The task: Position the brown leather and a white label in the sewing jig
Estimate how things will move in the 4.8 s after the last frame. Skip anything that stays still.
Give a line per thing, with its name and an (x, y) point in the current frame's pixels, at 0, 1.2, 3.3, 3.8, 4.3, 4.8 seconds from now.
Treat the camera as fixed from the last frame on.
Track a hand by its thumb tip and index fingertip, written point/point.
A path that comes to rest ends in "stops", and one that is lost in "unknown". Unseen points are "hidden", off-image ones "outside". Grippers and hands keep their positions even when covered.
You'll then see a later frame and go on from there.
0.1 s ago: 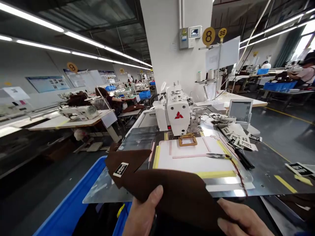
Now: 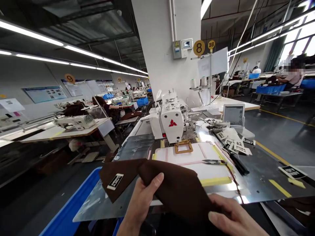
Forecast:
brown leather piece: (178, 193) (185, 171) (173, 181) (170, 175) (183, 165) (183, 160)
left hand: (160, 174)/(161, 174) (172, 172)/(167, 181) (180, 149)/(179, 150) (167, 169)/(169, 160) (173, 169)/(175, 159) (173, 164)/(174, 151)
right hand: (211, 214)/(204, 217) (195, 163)/(197, 163) unknown

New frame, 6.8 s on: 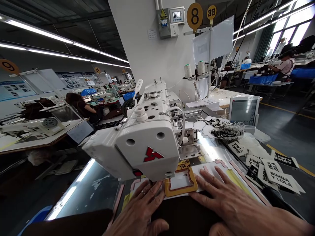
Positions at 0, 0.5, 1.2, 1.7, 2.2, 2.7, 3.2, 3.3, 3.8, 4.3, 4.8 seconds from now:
brown leather piece: (183, 218) (183, 217) (183, 216) (181, 218) (179, 220) (183, 219) (186, 231) (187, 228) (182, 225) (180, 220) (184, 224)
left hand: (166, 230)/(168, 185) (166, 228)/(170, 187) (168, 224)/(171, 185) (168, 223)/(168, 190) (170, 222)/(170, 190) (170, 221)/(170, 196) (167, 221)/(168, 187) (167, 220)/(168, 188) (170, 222)/(175, 194) (171, 220)/(174, 194) (168, 219)/(169, 185)
right hand: outside/(191, 194) outside/(187, 194) outside/(191, 190) outside/(182, 190) (188, 226)/(177, 188) (188, 231)/(181, 187) (207, 230)/(197, 206) (216, 227)/(206, 211) outside/(179, 197) (187, 229)/(180, 191) (182, 219)/(182, 192)

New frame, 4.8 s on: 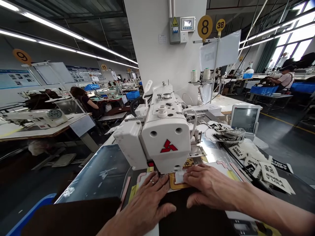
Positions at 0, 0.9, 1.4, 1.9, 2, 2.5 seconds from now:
brown leather piece: (187, 212) (191, 215) (191, 204) (188, 198) stops
left hand: (173, 208)/(173, 180) (165, 200)/(158, 210) (161, 183)/(158, 192) unknown
right hand: (187, 207)/(185, 186) (215, 196)/(220, 203) (209, 191)/(211, 187) (213, 216)/(202, 191) (211, 211)/(199, 187) (203, 192)/(196, 175)

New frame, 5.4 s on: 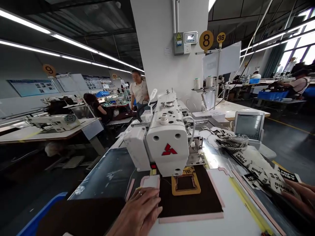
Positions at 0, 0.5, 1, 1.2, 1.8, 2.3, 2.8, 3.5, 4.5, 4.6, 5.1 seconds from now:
white BIMBA Y LOLA label: hidden hidden (223, 181) (195, 181) (183, 196) (187, 180) (186, 182) stops
left hand: (156, 207)/(163, 200) (169, 212)/(172, 187) (163, 212)/(164, 189) (166, 200)/(170, 196) (179, 190)/(175, 205) (165, 193)/(167, 198) (173, 199)/(178, 184) (182, 207)/(180, 185) (181, 209)/(181, 186) (181, 208)/(181, 186) (179, 211)/(180, 187)

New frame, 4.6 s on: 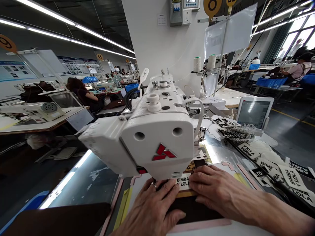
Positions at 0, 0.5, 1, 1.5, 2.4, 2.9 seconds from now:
left hand: (179, 213)/(179, 187) (176, 216)/(177, 188) (168, 219)/(174, 191) (162, 213)/(167, 191) (169, 213)/(164, 185) (170, 216)/(165, 186)
right hand: (198, 200)/(190, 192) (187, 199)/(178, 191) (186, 205)/(180, 191) (187, 207)/(179, 192) (187, 206)/(180, 192) (190, 204)/(182, 189)

